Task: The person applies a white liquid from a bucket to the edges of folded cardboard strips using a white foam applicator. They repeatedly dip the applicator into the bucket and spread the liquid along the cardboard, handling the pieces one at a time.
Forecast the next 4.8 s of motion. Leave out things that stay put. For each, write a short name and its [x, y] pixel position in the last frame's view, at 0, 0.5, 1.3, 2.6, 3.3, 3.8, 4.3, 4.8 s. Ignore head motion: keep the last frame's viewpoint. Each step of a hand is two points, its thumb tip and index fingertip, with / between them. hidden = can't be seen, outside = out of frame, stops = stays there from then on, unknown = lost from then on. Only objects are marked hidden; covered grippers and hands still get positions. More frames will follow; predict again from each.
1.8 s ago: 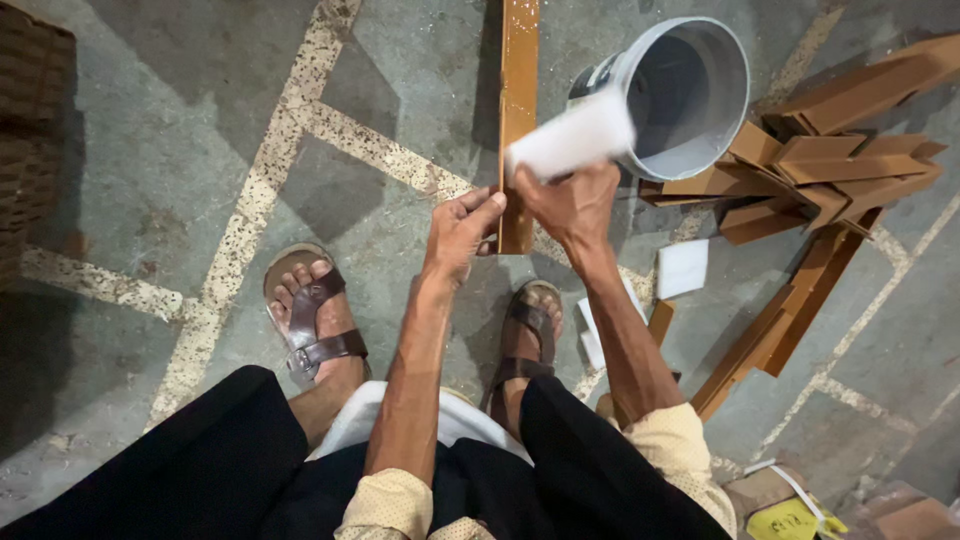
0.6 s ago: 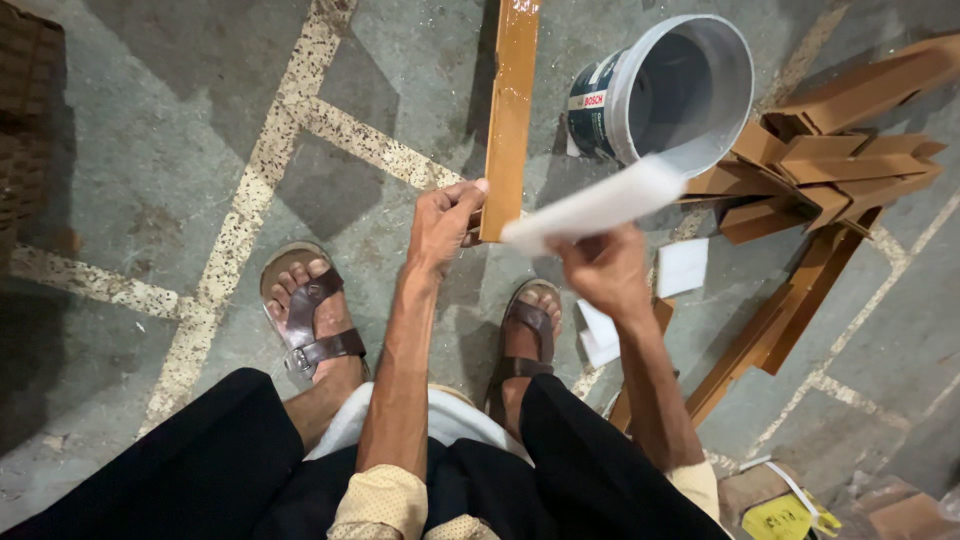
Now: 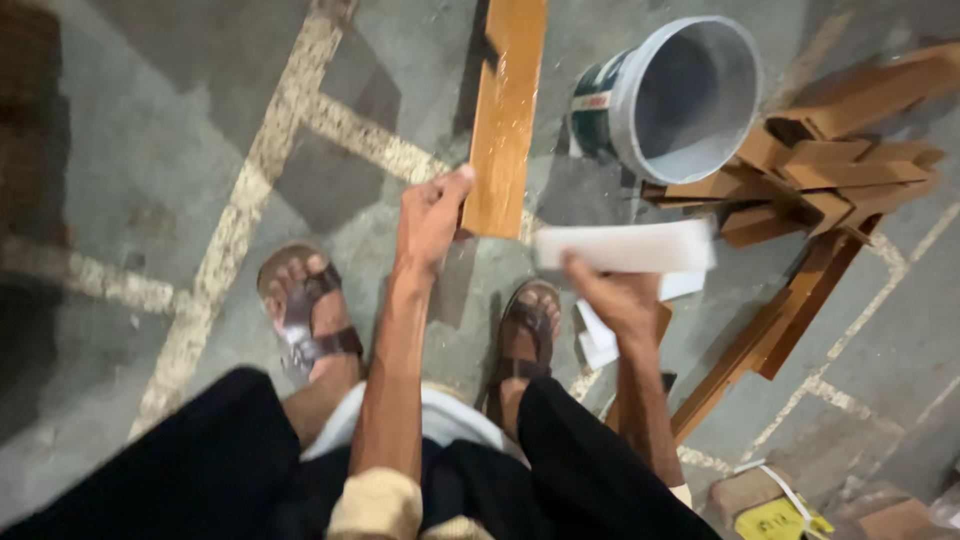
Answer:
white foam applicator strip: [624, 247] [574, 97] [573, 178] [807, 84] [677, 120] [632, 105] [688, 129] [650, 130]
notched folded cardboard strip: [507, 90] [501, 83] [512, 82] [494, 107] [570, 82] [558, 85] [573, 72] [575, 88]
left hand: [463, 176]/[480, 189] [471, 184]/[472, 177] [478, 175]/[477, 163] [261, 168]/[361, 110] [516, 143]/[472, 66] [526, 149]/[488, 88] [530, 138]/[492, 76] [550, 149]/[507, 84]
right hand: [555, 251]/[568, 238] [534, 145]/[539, 129] [530, 208]/[537, 191] [762, 110]/[750, 114] [636, 124]/[633, 127] [564, 107]/[553, 127] [631, 105]/[611, 123] [577, 121]/[565, 129]

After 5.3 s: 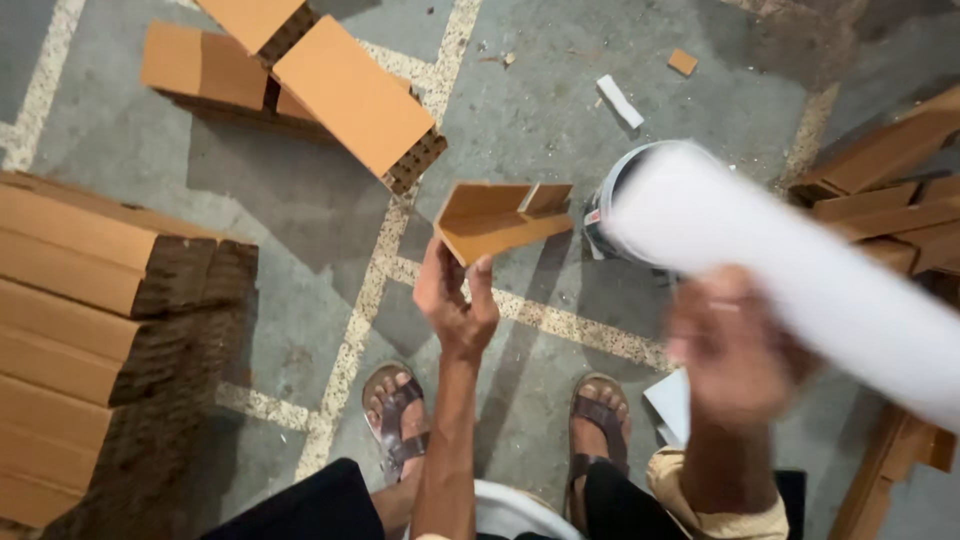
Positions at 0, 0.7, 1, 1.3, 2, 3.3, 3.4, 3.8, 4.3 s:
white foam applicator strip: [795, 270] [709, 275] [715, 290] [692, 291] [647, 223] [546, 151] [554, 135] [528, 167] [554, 236]
notched folded cardboard strip: [501, 218] [540, 209] [526, 281] [526, 281] [521, 290] [510, 292] stops
left hand: [481, 255]/[458, 224] [518, 200]/[521, 190] [482, 266]/[494, 277] [483, 303]/[481, 301] [491, 325]/[493, 335] [489, 328]/[512, 323] [488, 327]/[514, 324] [499, 323]/[514, 338] [502, 323]/[516, 334]
right hand: [687, 282]/[705, 239] [633, 265]/[647, 260] [646, 274]/[661, 266] [633, 272]/[649, 272] [598, 224]/[607, 214] [557, 195]/[562, 192] [562, 167]/[565, 165] [549, 198]/[552, 183] [554, 273]/[551, 255]

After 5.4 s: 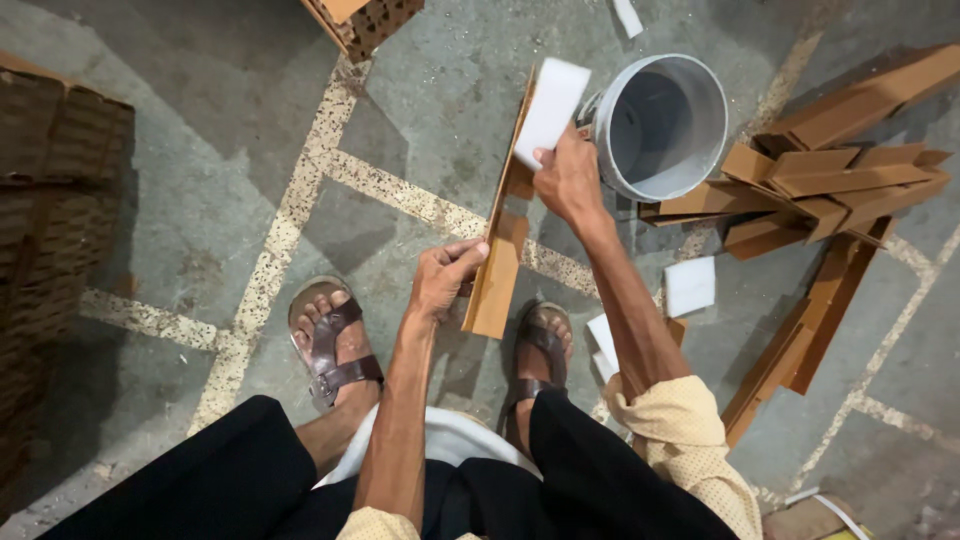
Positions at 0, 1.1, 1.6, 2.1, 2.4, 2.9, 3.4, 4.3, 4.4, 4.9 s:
white foam applicator strip: [550, 111] [676, 97] [730, 98] [715, 147] [596, 185] [556, 215] [576, 162] [565, 262] [578, 264] [576, 185]
notched folded cardboard strip: [506, 212] [518, 206] [527, 176] [540, 170] [534, 171] [531, 173] stops
left hand: [479, 249]/[486, 241] [483, 273]/[503, 269] [489, 246]/[509, 250] [510, 255]/[525, 260] [513, 254]/[531, 253] [511, 257]/[525, 259] [509, 256]/[524, 260] [501, 251]/[511, 259] stops
right hand: [541, 148]/[545, 120] [652, 128]/[655, 111] [698, 130]/[697, 126] [714, 151]/[702, 158] [579, 223]/[581, 209] [549, 230]/[545, 195] [554, 183]/[554, 171] [563, 291]/[545, 283] [562, 297]/[547, 285] [574, 206]/[554, 195]

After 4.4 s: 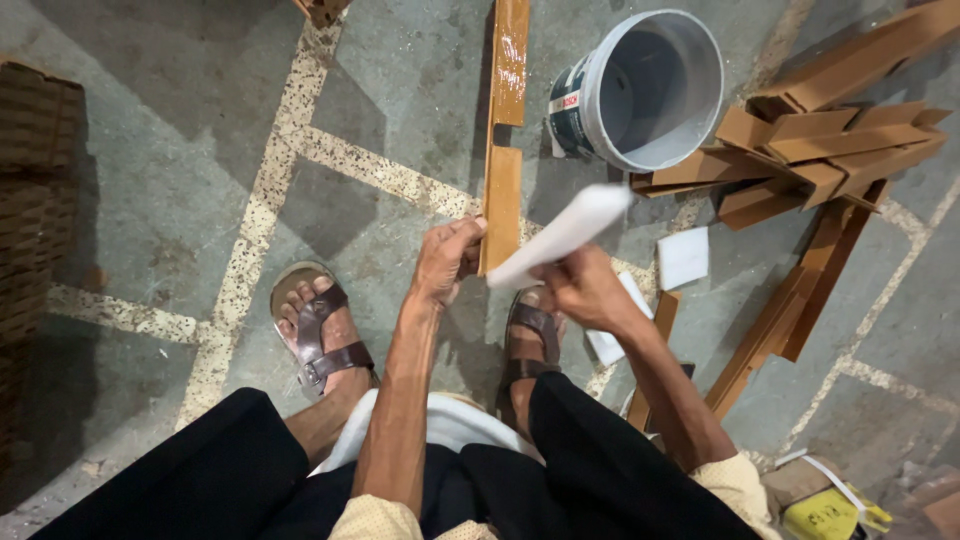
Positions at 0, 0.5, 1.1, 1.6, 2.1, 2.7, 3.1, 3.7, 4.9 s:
white foam applicator strip: [561, 235] [559, 150] [538, 125] [539, 240] [538, 230] [574, 214] [600, 262] [598, 283] [614, 23]
notched folded cardboard strip: [504, 135] [504, 140] [500, 141] [501, 140] [494, 142] [501, 133] [511, 136] [539, 144] [516, 171]
left hand: [480, 221]/[490, 231] [476, 226]/[489, 233] [477, 224]/[480, 241] [478, 222]/[489, 231] [478, 216]/[495, 216] [470, 210]/[480, 221] [478, 211]/[496, 214] [493, 216]/[494, 198] [437, 243]/[442, 204]
right hand: [544, 269]/[529, 257] [557, 173]/[536, 162] [529, 151]/[526, 136] [540, 270]/[519, 262] [534, 234]/[514, 219] [556, 224]/[538, 217] [571, 260]/[560, 248] [561, 297]/[559, 284] [591, 63]/[594, 59]

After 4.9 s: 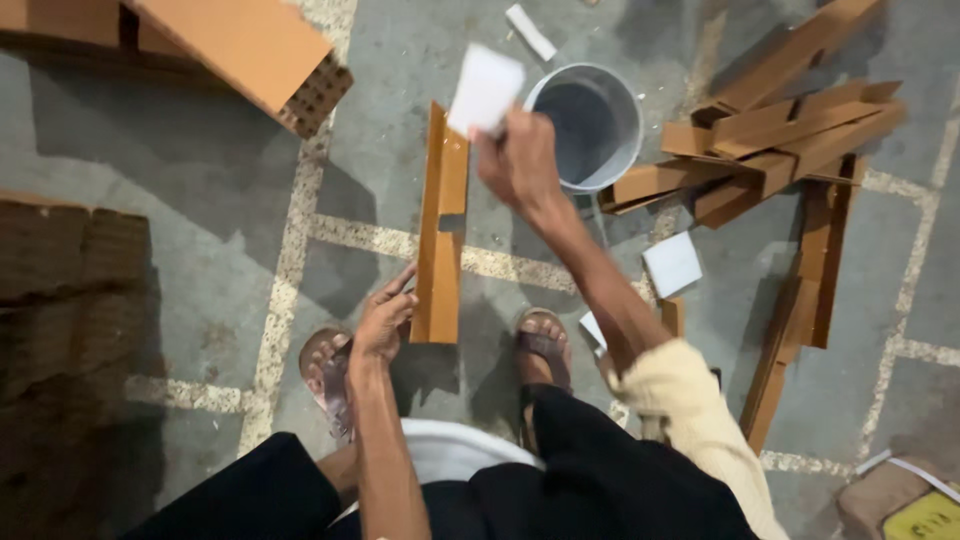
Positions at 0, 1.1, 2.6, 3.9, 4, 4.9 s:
white foam applicator strip: [486, 91] [652, 271] [755, 184] [689, 341] [697, 340] outside
notched folded cardboard strip: [439, 224] [462, 127] [484, 15] stops
notched folded cardboard strip: hidden hidden hidden [751, 243] [762, 243] [768, 177]
left hand: [411, 301]/[413, 267] [417, 218]/[414, 189] [407, 167]/[413, 164] [753, 183]/[766, 217] [772, 182]/[792, 214] [685, 226]/[687, 200]
right hand: [478, 125]/[481, 122] [605, 280]/[602, 282] [748, 164]/[768, 182] [656, 339]/[734, 329] [653, 346]/[737, 336] [801, 202]/outside

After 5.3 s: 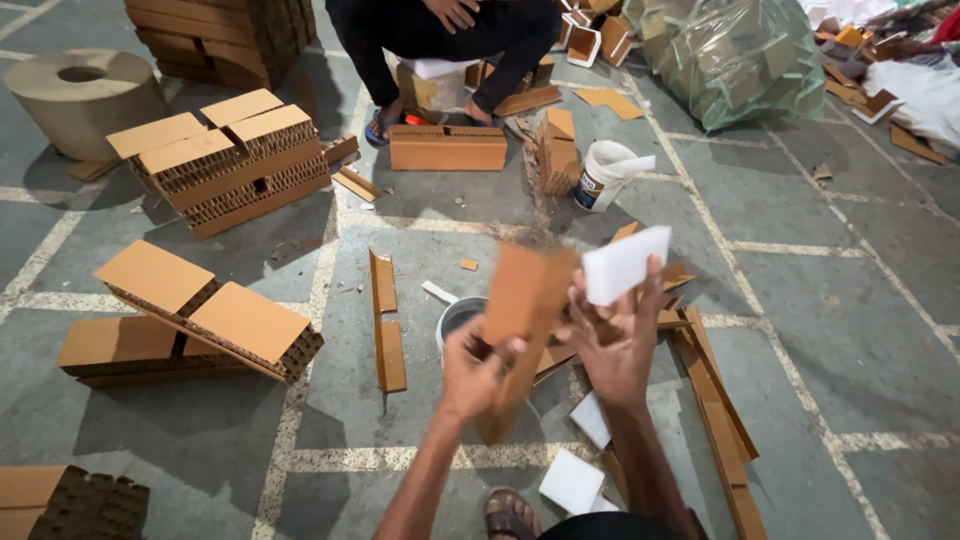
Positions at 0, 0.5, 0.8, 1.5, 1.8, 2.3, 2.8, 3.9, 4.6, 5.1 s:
white foam applicator strip: [626, 264] [563, 310] [570, 281] [520, 288] [520, 290] [500, 324] [497, 323] [551, 300] [530, 302] [581, 224]
notched folded cardboard strip: [521, 333] [498, 257] [517, 213] [399, 373] [371, 407] [384, 435] [384, 418] [458, 378] [495, 374] [501, 371]
left hand: [520, 339]/[519, 333] [504, 339]/[497, 298] [528, 372]/[521, 351] [374, 365]/[413, 332] [357, 433]/[391, 396] [360, 460]/[400, 440] [391, 482]/[409, 451] [436, 448]/[473, 444] [479, 448]/[491, 413] [475, 445]/[498, 413]
right hand: [561, 329]/[653, 261] [519, 375]/[592, 292] [519, 341]/[595, 263] [513, 308]/[538, 264] [513, 307]/[522, 300] [504, 333]/[504, 326] [501, 342]/[509, 347] [558, 302]/[552, 312] [518, 302]/[513, 274] [548, 243]/[557, 230]

